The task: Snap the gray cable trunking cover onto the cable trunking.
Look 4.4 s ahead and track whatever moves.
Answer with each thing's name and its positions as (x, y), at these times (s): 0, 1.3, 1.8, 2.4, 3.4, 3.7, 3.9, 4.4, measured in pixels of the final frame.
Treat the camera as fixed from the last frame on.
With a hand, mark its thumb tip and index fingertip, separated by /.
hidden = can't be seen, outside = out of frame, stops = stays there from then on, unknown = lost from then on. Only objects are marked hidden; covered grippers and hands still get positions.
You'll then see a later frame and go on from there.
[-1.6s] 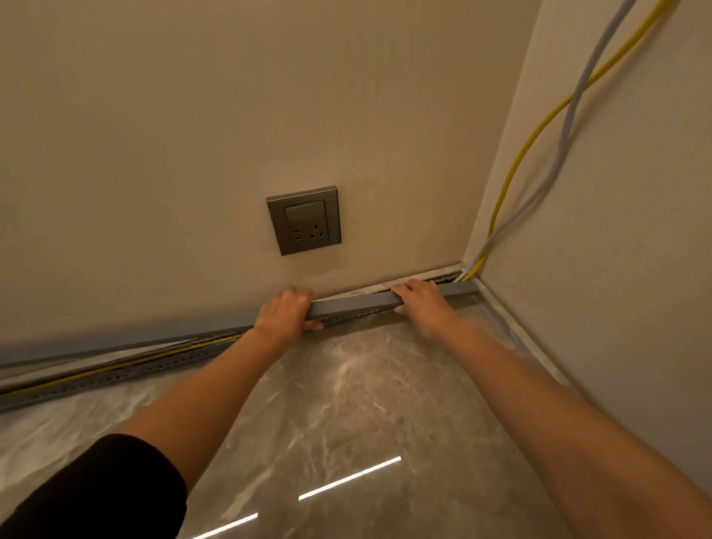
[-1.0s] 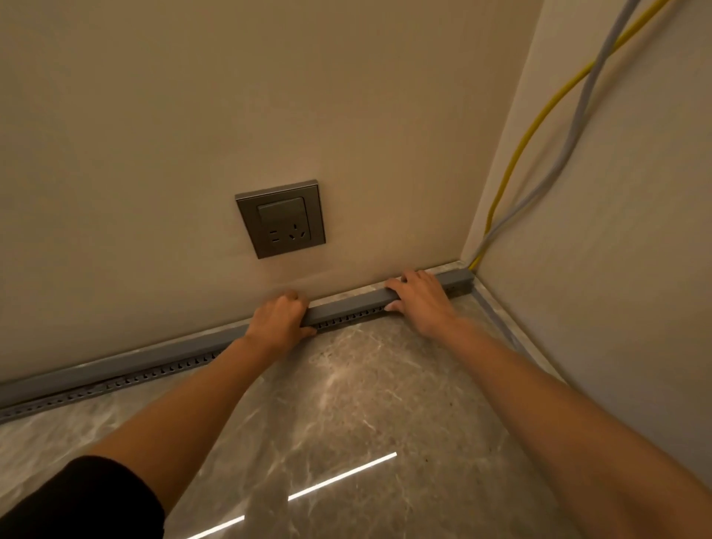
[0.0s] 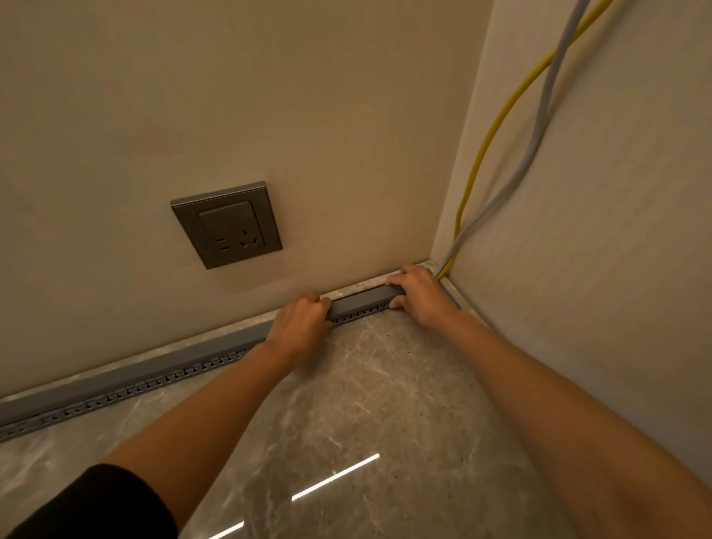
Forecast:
gray cable trunking cover: (228, 345) (234, 333) (229, 331) (237, 336) (239, 340) (242, 341) stops
left hand: (331, 317)/(324, 301) (338, 302)/(333, 299) (330, 300)/(327, 296) (351, 317)/(345, 299) (353, 312)/(345, 300) (333, 338)/(338, 314) (345, 316)/(364, 278) (345, 314)/(360, 280)
right hand: (389, 300)/(386, 281) (388, 293)/(382, 278) (406, 281)/(392, 279) (403, 284)/(390, 279) (396, 287)/(390, 282) (401, 294)/(390, 280) (406, 296)/(387, 274) (424, 331)/(405, 299)

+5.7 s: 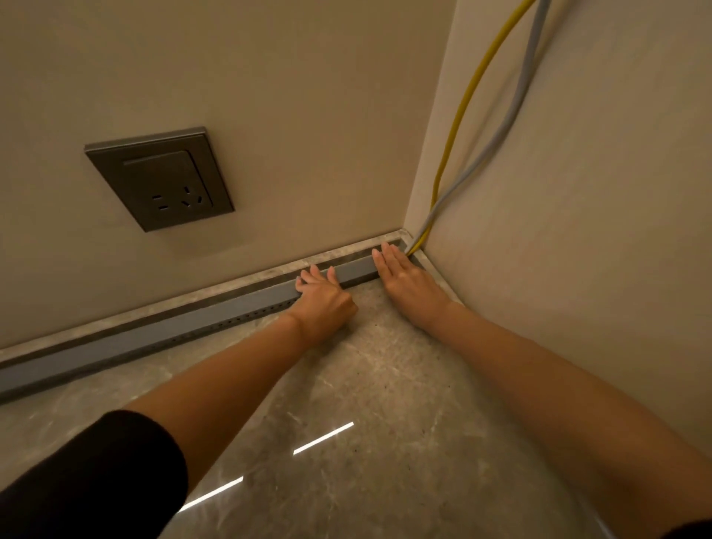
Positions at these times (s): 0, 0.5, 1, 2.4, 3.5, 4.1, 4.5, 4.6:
gray cable trunking cover: (211, 315) (195, 317) (166, 330) (56, 361) (29, 367) outside (124, 342) (146, 335)
gray slotted cable trunking: (214, 328) (214, 328) (214, 328) outside outside outside (82, 371) (114, 362)
left hand: (326, 277)/(335, 250) (328, 285)/(317, 271) (278, 307)/(265, 285) (186, 332)/(181, 310) (135, 346)/(140, 316) (93, 351)/(93, 331) (107, 359)/(99, 335) (134, 351)/(121, 332)
right hand: (401, 278)/(393, 272) (383, 266)/(376, 254) (328, 284)/(324, 269) (245, 311)/(245, 293) (254, 294)/(250, 286) (214, 308)/(207, 291) (215, 324)/(214, 308) (215, 326)/(214, 309)

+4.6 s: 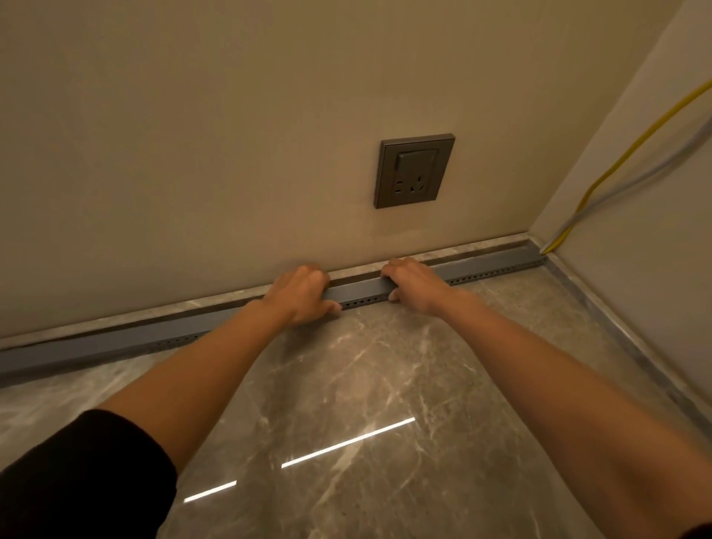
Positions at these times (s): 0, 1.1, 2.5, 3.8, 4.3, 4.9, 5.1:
gray cable trunking cover: (339, 293) (249, 315) (224, 326) (296, 299) (150, 347) (264, 327) (265, 327)
gray slotted cable trunking: (347, 304) (372, 304) (319, 317) (297, 312) (117, 370) (257, 341) (258, 341)
left hand: (340, 303)/(321, 288) (362, 296)/(351, 288) (363, 299)/(357, 296) (280, 311)/(271, 298) (246, 327)/(245, 305) (251, 341)/(243, 323) (250, 336)/(242, 332)
right hand: (391, 293)/(385, 280) (380, 301)/(387, 285) (381, 261)/(386, 277) (363, 290)/(358, 277) (278, 286)/(291, 301) (270, 288)/(289, 302) (267, 285)/(289, 300)

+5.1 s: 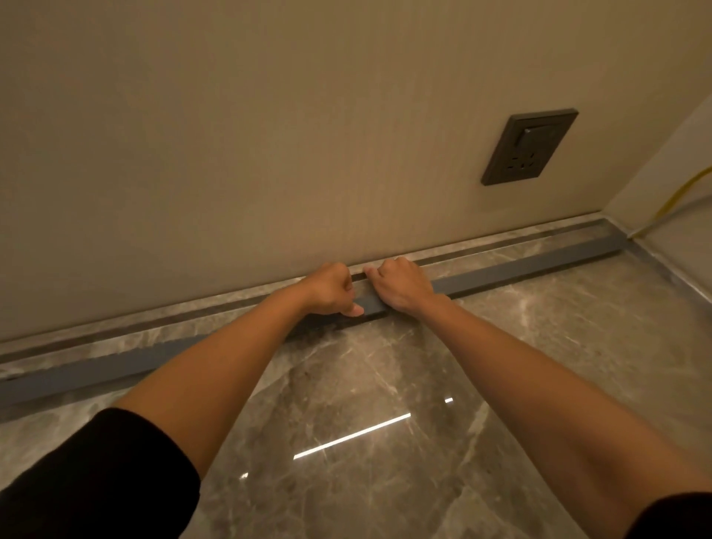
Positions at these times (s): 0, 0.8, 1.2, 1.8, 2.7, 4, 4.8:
gray cable trunking cover: (369, 303) (366, 307) (330, 312) (295, 322) (290, 323) (256, 332) (218, 341)
gray slotted cable trunking: (372, 316) (366, 319) (331, 326) (300, 335) (291, 336) (257, 346) (220, 356)
left hand: (361, 311)/(352, 308) (353, 306)/(353, 306) (312, 322)/(304, 315) (288, 333)/(277, 323) (267, 287)/(262, 304) (78, 330)/(88, 338) outside
right hand: (370, 262)/(384, 278) (376, 263)/(381, 274) (372, 268)/(374, 280) (301, 280)/(315, 292) (303, 280)/(314, 294) (131, 324)/(153, 336) (25, 349)/(59, 365)

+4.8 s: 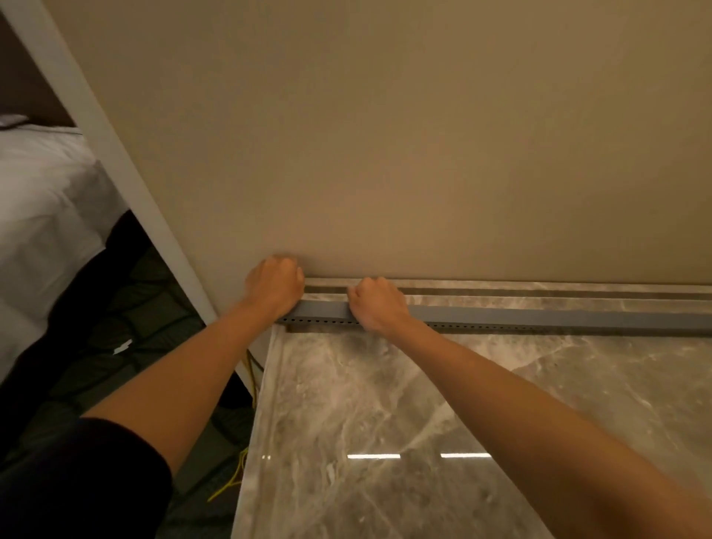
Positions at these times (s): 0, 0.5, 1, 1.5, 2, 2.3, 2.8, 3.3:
gray cable trunking cover: (501, 317) (467, 316) (468, 315) (453, 315) (511, 317) (582, 318) (597, 301) (598, 297)
gray slotted cable trunking: (501, 329) (467, 327) (468, 327) (451, 327) (492, 327) (571, 329) (594, 311) (598, 307)
left hand: (295, 265)/(290, 279) (273, 281)/(270, 300) (275, 275)/(271, 297) (429, 316)/(416, 298) (582, 321)/(571, 308) (662, 320)/(648, 309) (651, 313)/(643, 297) (658, 291)/(647, 285)
right hand: (355, 286)/(361, 305) (317, 285)/(322, 300) (320, 285)/(326, 302) (468, 324)/(463, 309) (668, 334)/(640, 302) outside outside outside

